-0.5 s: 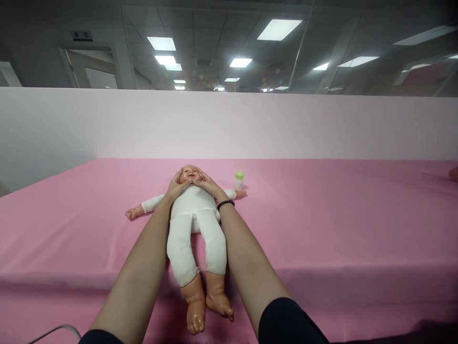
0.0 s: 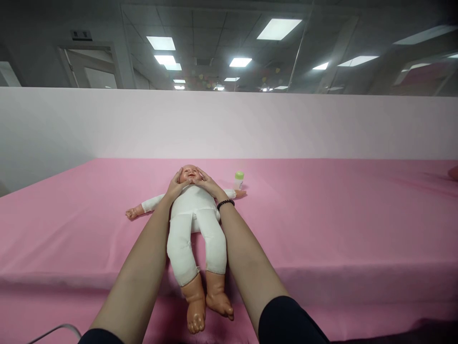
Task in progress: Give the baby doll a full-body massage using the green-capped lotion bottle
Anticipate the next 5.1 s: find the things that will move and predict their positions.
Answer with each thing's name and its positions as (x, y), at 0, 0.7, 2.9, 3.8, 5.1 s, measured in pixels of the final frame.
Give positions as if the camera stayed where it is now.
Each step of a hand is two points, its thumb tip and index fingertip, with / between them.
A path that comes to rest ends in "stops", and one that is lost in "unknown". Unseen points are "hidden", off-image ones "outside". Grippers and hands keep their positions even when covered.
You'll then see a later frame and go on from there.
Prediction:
baby doll in white outfit: (194, 210) (194, 210) (193, 210) (192, 208) (189, 200)
green-capped lotion bottle: (239, 181) (239, 181) (239, 181) (239, 181) (215, 192)
left hand: (192, 179)/(182, 168) (192, 179)/(182, 168) (187, 174)/(180, 166) (181, 185)/(178, 177) (182, 186)/(182, 180)
right hand: (194, 173)/(192, 171) (194, 173)/(191, 171) (187, 185)/(196, 167) (199, 187)/(203, 186) (207, 190)/(213, 184)

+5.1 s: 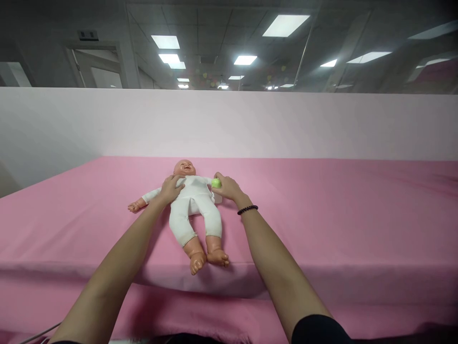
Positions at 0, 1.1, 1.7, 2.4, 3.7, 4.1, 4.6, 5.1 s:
green-capped lotion bottle: (217, 190) (219, 196) (217, 202) (238, 199) (256, 195) stops
left hand: (186, 184)/(186, 178) (195, 165)/(204, 167) (198, 171)/(215, 185) (188, 170)/(203, 179) (193, 177)/(195, 184) (192, 187)/(196, 183) (189, 185)/(183, 192) (187, 185)/(187, 183)
right hand: (210, 188)/(215, 182) (216, 165)/(212, 173) (197, 176)/(201, 174) (225, 183)/(233, 183) (186, 183)/(186, 175) (185, 190)/(187, 181) (186, 191)/(191, 188) (188, 188)/(193, 181)

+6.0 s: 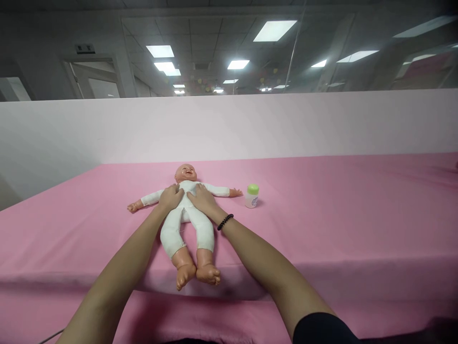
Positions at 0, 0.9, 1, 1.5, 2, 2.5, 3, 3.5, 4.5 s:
left hand: (186, 188)/(182, 191) (184, 187)/(181, 194) (184, 187)/(180, 196) (186, 191)/(189, 185) (184, 188)/(184, 195) (184, 188)/(186, 186) (186, 191)/(190, 192) (186, 190)/(183, 189) (175, 194)/(171, 186)
right hand: (187, 192)/(193, 187) (187, 192)/(193, 190) (186, 192)/(192, 195) (186, 192)/(189, 184) (183, 194)/(188, 195) (187, 192)/(192, 186) (183, 193)/(184, 190) (186, 192)/(196, 185) (202, 189)/(210, 186)

